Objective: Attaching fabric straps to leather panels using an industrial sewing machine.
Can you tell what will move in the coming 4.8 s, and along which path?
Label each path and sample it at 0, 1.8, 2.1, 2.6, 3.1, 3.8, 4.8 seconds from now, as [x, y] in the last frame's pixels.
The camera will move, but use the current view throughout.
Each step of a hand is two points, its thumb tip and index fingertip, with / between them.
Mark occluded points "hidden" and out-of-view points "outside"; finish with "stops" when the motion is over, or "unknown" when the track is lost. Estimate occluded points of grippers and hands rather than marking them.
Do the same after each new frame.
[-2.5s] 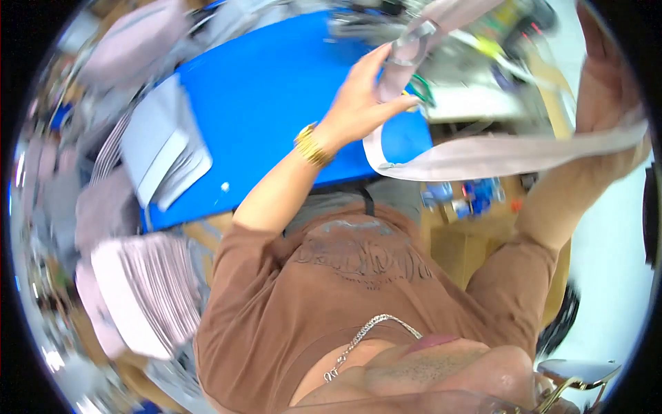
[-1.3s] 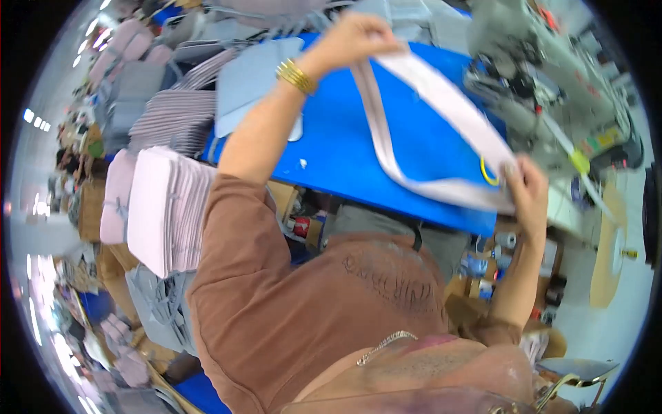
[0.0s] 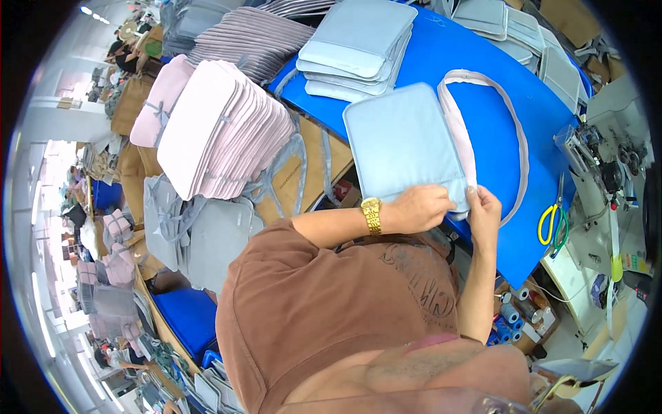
pale pink fabric strap loop: [462, 135] [471, 194] [499, 217] [510, 191] [514, 262] [540, 255] [534, 185]
light gray pocket panel: [405, 147] [431, 206] [425, 206] [446, 192] [506, 173] [545, 169] [552, 123]
left hand: [442, 211]/[451, 205] [455, 200]/[459, 197] [470, 206]/[474, 197] [490, 161]/[480, 150] [532, 139]/[527, 130] [557, 123]/[564, 124] [531, 150]/[550, 137]
right hand: [471, 185]/[462, 187] [452, 223]/[457, 209] [449, 222]/[450, 211] [485, 216]/[481, 213] [526, 209]/[517, 213] [555, 208]/[544, 212] [557, 156]/[549, 146]

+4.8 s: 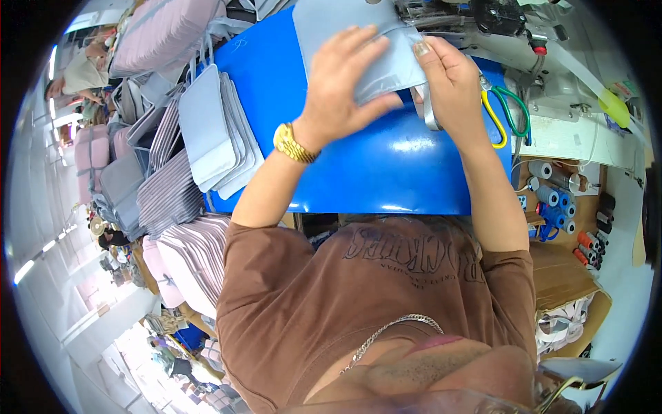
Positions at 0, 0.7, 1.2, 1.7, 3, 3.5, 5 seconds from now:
pale pink fabric strap loop: [426, 106] [416, 83] [426, 52] [424, 73] [417, 65] [431, 87] [423, 53]
light gray pocket panel: [362, 36] [298, 39] [286, 71] [359, 95] [262, 62] [337, 184] [349, 68]
left hand: [387, 76]/[386, 42] [372, 48]/[400, 28] [398, 52]/[399, 38] [405, 152]/[414, 111] [368, 48]/[402, 30] [407, 58]/[409, 35] [361, 120]/[413, 111]
right hand: [419, 48]/[406, 45] [409, 54]/[405, 48] [406, 49]/[411, 38] [421, 67]/[412, 52] [413, 54]/[402, 36] stops

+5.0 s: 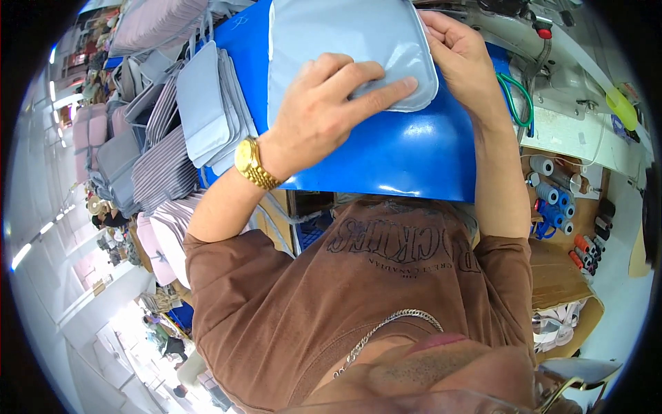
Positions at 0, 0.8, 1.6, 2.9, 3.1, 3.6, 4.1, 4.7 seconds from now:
pale pink fabric strap loop: [425, 31] [406, 51] [427, 61] [401, 91] [397, 66] [403, 10] [417, 35] hidden
light gray pocket panel: [346, 41] [271, 41] [358, 76] [340, 19] [330, 2] [268, 60] [402, 135] [371, 90]
left hand: [356, 94]/[410, 86] [376, 27]/[393, 12] [381, 142]/[386, 89] [352, 70]/[407, 59] [354, 44]/[395, 29] [379, 20]/[395, 10] [411, 24]/[403, 17] [283, 66]/[287, 54]
right hand: [416, 32]/[400, 14] [413, 22]/[407, 15] [424, 77]/[414, 68] [420, 72]/[404, 66] [409, 45]/[399, 44] [406, 16]/[416, 32] [419, 72]/[423, 86] [424, 69]/[420, 94]

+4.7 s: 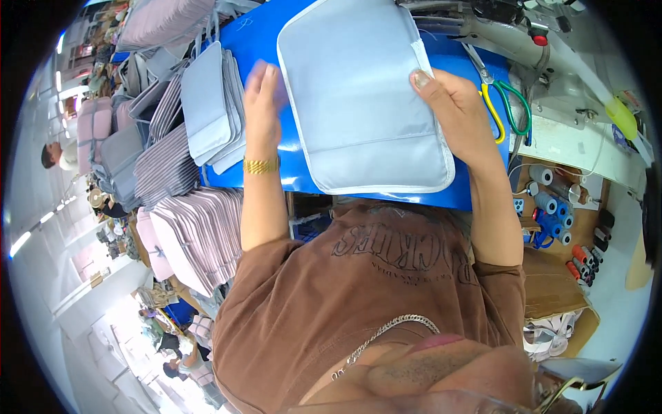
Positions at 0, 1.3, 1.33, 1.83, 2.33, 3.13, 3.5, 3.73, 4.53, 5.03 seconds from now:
light gray pocket panel: [364, 98] [343, 84] [342, 81] [330, 38] [365, 21] [364, 19] [333, 37] [342, 26] [355, 116] [318, 158]
pale pink leather panel: [174, 252] [174, 252] [174, 252] [174, 252] [174, 252] [174, 252] [174, 252] [174, 252] [181, 253] [180, 226]
left hand: [281, 72]/[285, 60] [284, 104]/[288, 92] [281, 101]/[285, 89] [264, 36]/[270, 32] [312, 48]/[307, 38] [401, 67]/[404, 24] [359, 70]/[386, 47] [378, 55]/[401, 34] [153, 232]/[150, 229] [159, 231]/[159, 239]
right hand: [416, 77]/[414, 102] [417, 55]/[401, 32] [416, 54]/[400, 31] [468, 76]/[453, 54] unknown

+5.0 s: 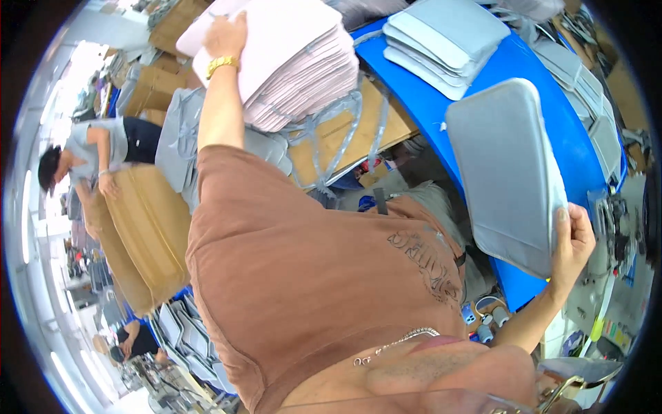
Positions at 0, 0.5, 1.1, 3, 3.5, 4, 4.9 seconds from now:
pale pink fabric strap loop: [556, 186] [493, 177] [546, 227] [579, 212] [573, 212] [572, 197] [585, 199]
light gray pocket panel: [504, 176] [475, 201] [515, 235] [550, 204] [551, 193] [559, 172] [588, 168]
pale pink leather panel: [271, 36] [573, 170] [563, 227] [578, 250] [568, 251] [572, 226] [590, 222]
left hand: [246, 14]/[227, 22] [524, 136]/[526, 127] [556, 208]/[555, 194] [593, 179]/[596, 181] [595, 178]/[605, 182] [600, 157]/[605, 162] [563, 206]/[586, 215]
right hand: [561, 210]/[559, 206] [522, 219]/[538, 223] [548, 239]/[558, 248] [582, 215]/[581, 204] [584, 209]/[583, 200] [581, 203]/[581, 195] [580, 206]/[585, 193]

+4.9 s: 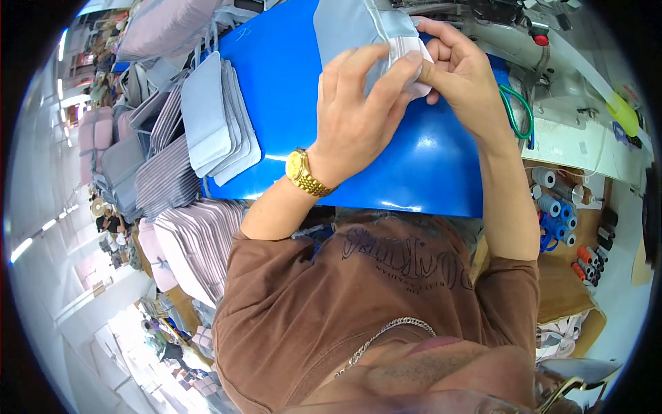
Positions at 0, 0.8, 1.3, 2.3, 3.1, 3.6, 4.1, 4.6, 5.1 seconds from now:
pale pink fabric strap loop: [401, 41] [400, 28] [393, 36] [396, 26] [396, 102] [402, 72] [398, 40] [391, 24] [391, 33]
light gray pocket panel: [346, 26] [332, 21] [342, 22] [308, 40] [350, 127] [344, 80] [330, 40] [313, 41] [349, 12]
pale pink leather panel: [419, 67] [412, 44] [404, 35] [403, 34] [410, 122] [413, 88] [408, 47] [400, 34] [403, 40]
left hand: [397, 90]/[414, 63] [399, 47]/[401, 26] [378, 72]/[383, 44] [392, 47]/[403, 30] [409, 28]/[408, 14] [422, 159]/[416, 119] [412, 78]/[406, 62] [388, 49]/[395, 28] [368, 52]/[386, 37]
right hand: [407, 59]/[406, 26] [409, 46]/[403, 27] [399, 65]/[384, 51] [375, 52]/[374, 65] [397, 44]/[399, 66] [404, 135]/[400, 148] [403, 81]/[399, 101] [394, 37]/[409, 63] [388, 48]/[394, 70]

